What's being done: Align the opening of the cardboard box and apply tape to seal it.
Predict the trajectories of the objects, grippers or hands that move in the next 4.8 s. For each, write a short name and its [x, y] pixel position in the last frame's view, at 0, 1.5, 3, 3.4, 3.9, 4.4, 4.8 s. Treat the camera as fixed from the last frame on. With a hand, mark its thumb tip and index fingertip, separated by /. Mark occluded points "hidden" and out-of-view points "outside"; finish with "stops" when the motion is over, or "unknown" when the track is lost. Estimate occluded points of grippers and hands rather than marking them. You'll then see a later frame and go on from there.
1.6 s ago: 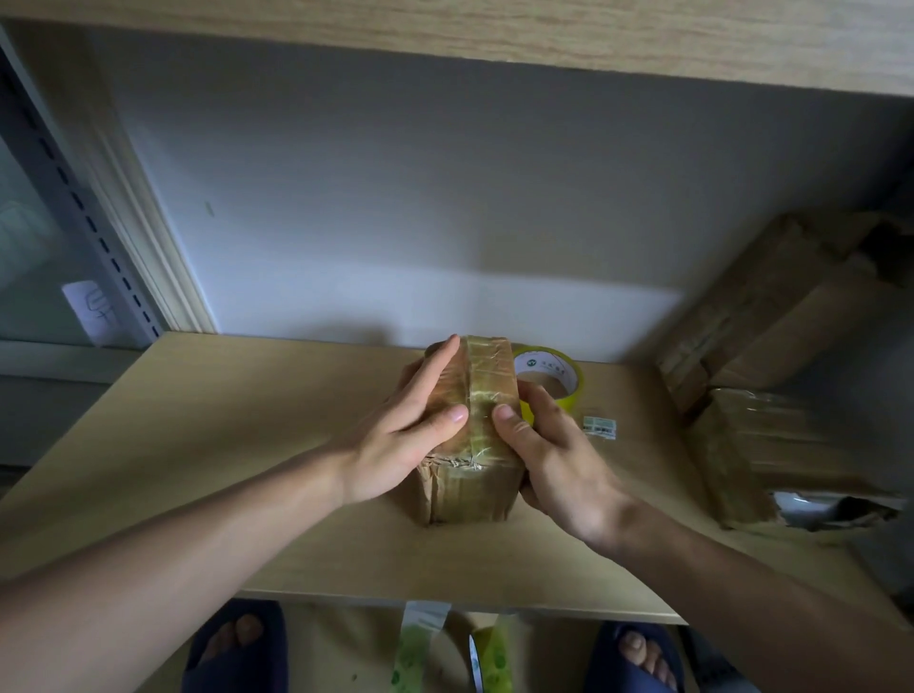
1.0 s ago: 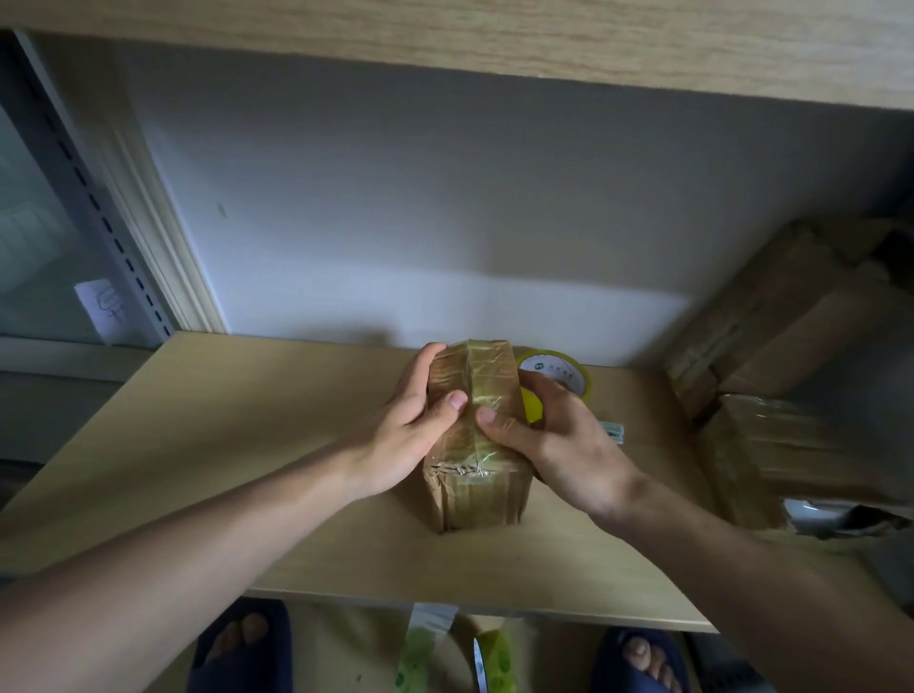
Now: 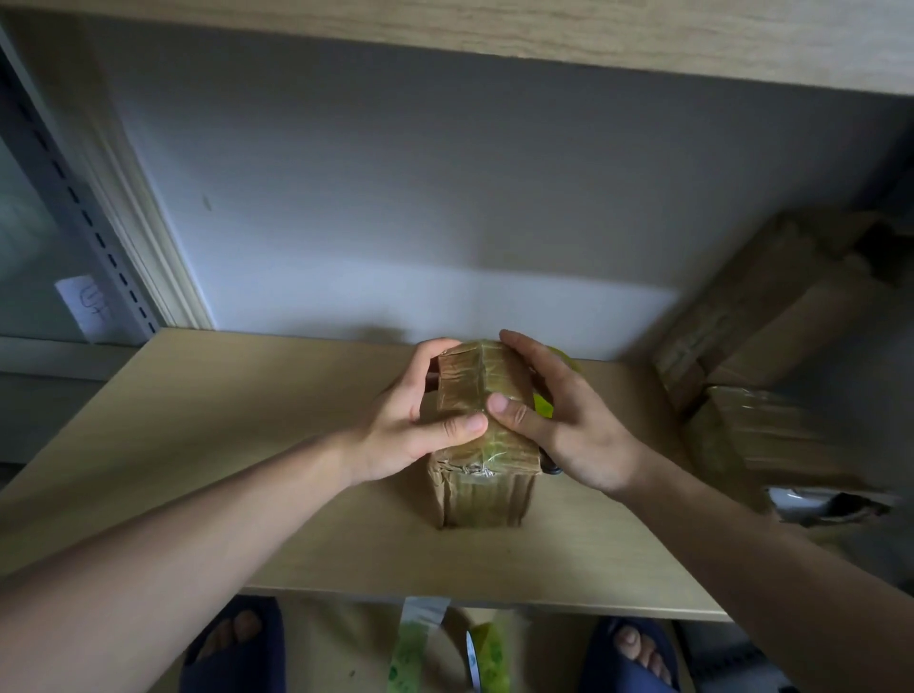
small taped brown cardboard box: [486, 433] [468, 434] [486, 453] [472, 462] [458, 426] [430, 448] [429, 452]
left hand: [493, 418]/[463, 352] [441, 420]/[454, 348] [467, 426]/[459, 372] [458, 496]/[440, 355] [448, 403]/[417, 370] [448, 414]/[419, 347] [471, 444]/[457, 384]
right hand: [489, 403]/[500, 334] [497, 410]/[497, 362] [514, 400]/[534, 376] [475, 487]/[529, 365] [469, 413]/[502, 380] [433, 451]/[478, 394] [460, 414]/[472, 402]

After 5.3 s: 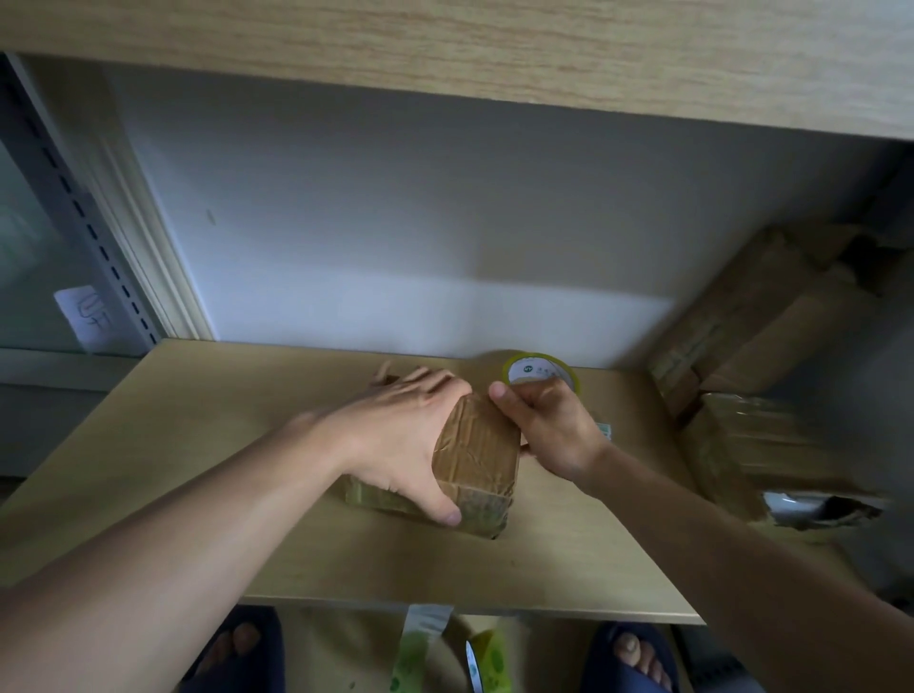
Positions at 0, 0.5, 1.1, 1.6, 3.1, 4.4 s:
small taped brown cardboard box: [436, 457] [433, 460] [438, 455] [436, 456] [438, 453] [432, 439]
left hand: [455, 526]/[468, 404] [447, 530]/[473, 392] [455, 521]/[471, 386] [452, 520]/[474, 394] [457, 517]/[468, 379] [473, 474]/[435, 387]
right hand: [489, 381]/[493, 425] [478, 447]/[478, 420] [488, 388]/[480, 417] [461, 497]/[476, 389] [492, 380]/[504, 426] [491, 432]/[472, 378]

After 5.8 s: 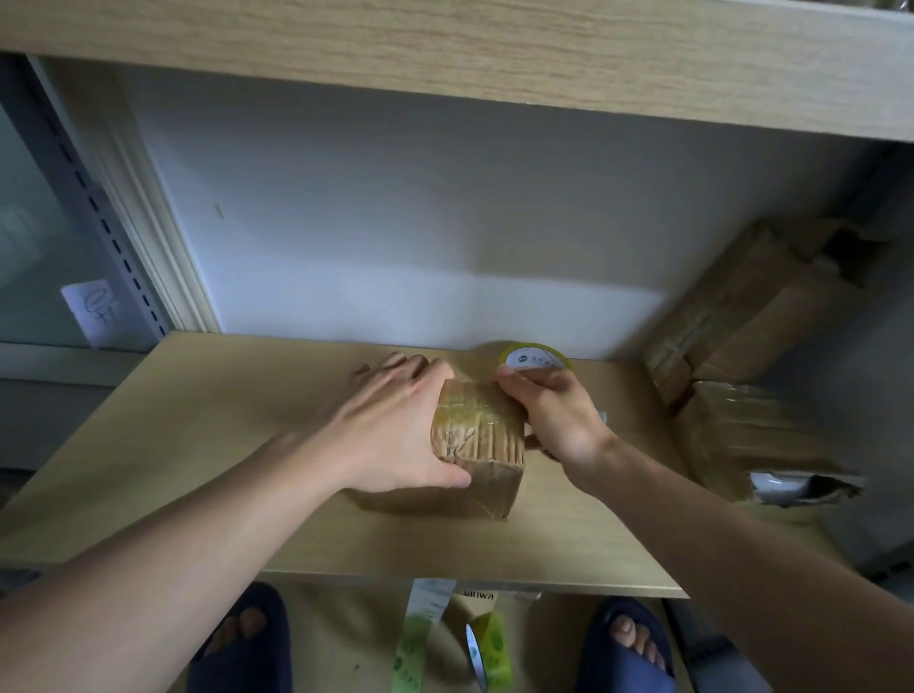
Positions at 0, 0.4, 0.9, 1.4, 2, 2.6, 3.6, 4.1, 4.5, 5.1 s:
left hand: [474, 482]/[447, 389] [473, 479]/[450, 387] [472, 482]/[448, 394] [475, 476]/[452, 379] [476, 474]/[448, 386] [475, 479]/[450, 386] [478, 473]/[448, 386] [480, 470]/[450, 383] [483, 472]/[452, 386] [472, 507]/[466, 392]
right hand: [499, 366]/[484, 397] [487, 399]/[479, 399] [477, 460]/[473, 391] [476, 377]/[494, 406] [453, 411]/[469, 382] [468, 400]/[469, 402] [475, 392]/[468, 362] [468, 454]/[476, 384] [481, 399]/[480, 390] [495, 417]/[496, 399]

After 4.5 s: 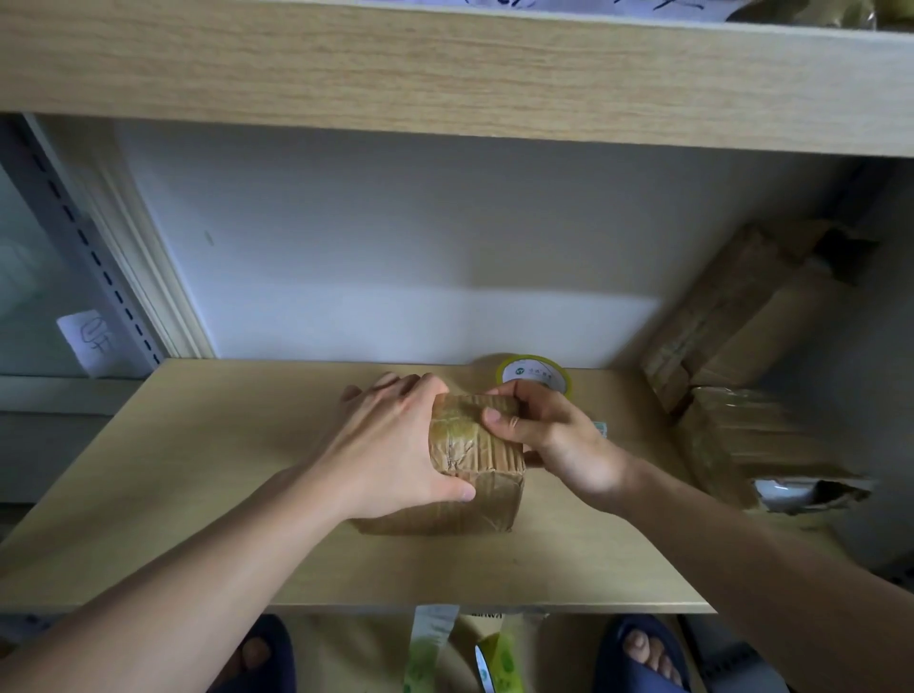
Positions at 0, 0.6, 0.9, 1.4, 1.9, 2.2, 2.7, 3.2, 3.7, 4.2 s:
left hand: [482, 492]/[448, 404] [472, 529]/[462, 411] [467, 518]/[456, 410] [465, 526]/[461, 404] stops
right hand: [477, 417]/[477, 407] [492, 435]/[493, 416] [488, 509]/[472, 422] [487, 458]/[495, 419] [483, 412]/[505, 425] [486, 404]/[509, 424] [466, 418]/[492, 437] [468, 395]/[493, 433] [498, 397]/[494, 425] [461, 395]/[496, 424]

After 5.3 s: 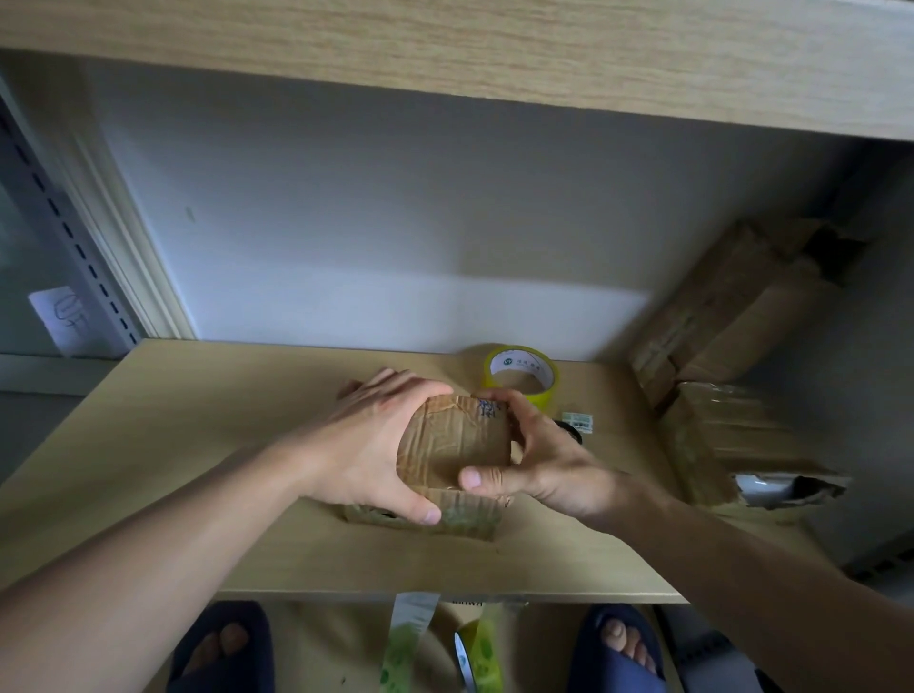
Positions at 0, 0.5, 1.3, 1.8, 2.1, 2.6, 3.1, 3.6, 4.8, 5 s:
small taped brown cardboard box: [426, 463] [427, 455] [429, 455] [429, 454] [431, 453] [434, 451] [436, 452] [437, 452] [440, 452] [436, 442]
left hand: [437, 519]/[457, 393] [445, 510]/[452, 386] [445, 507]/[451, 383] [448, 506]/[452, 382] [448, 506]/[451, 381] [453, 504]/[454, 378] [455, 506]/[457, 380] [458, 504]/[459, 380] [460, 505]/[462, 378] [450, 491]/[449, 365]
right hand: [463, 481]/[471, 402] [464, 398]/[483, 413] [469, 399]/[498, 422] [475, 375]/[491, 416] [471, 376]/[477, 404] [461, 384]/[472, 408] [485, 381]/[498, 422] [464, 419]/[471, 380] [498, 373]/[503, 418] [522, 370]/[488, 389]

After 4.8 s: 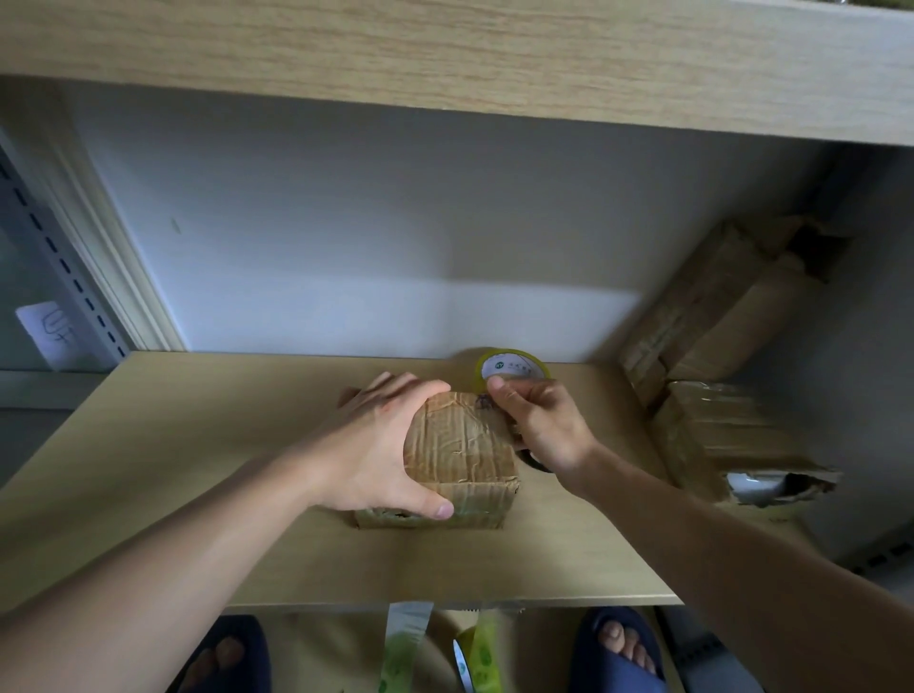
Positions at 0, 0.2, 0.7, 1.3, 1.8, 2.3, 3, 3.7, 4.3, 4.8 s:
small taped brown cardboard box: [431, 459] [427, 449] [446, 419] [432, 413] [432, 409] [421, 401] [382, 402] [369, 406] [303, 400] [152, 373]
left hand: [452, 512]/[452, 383] [441, 499]/[438, 371] [445, 503]/[412, 361] [439, 441]/[441, 401] [444, 441]/[405, 344] [365, 379]/[363, 348] [346, 383]/[355, 390] [336, 378]/[332, 378] [254, 379]/[252, 378] [125, 386]/[114, 388]
right hand: [488, 377]/[494, 423] [512, 374]/[478, 394] [445, 470]/[464, 351] [449, 477]/[464, 362] [412, 464]/[473, 330] [437, 481]/[465, 352] [416, 447]/[429, 364] [406, 466]/[408, 386] [328, 459]/[356, 368] [182, 418]/[212, 346]

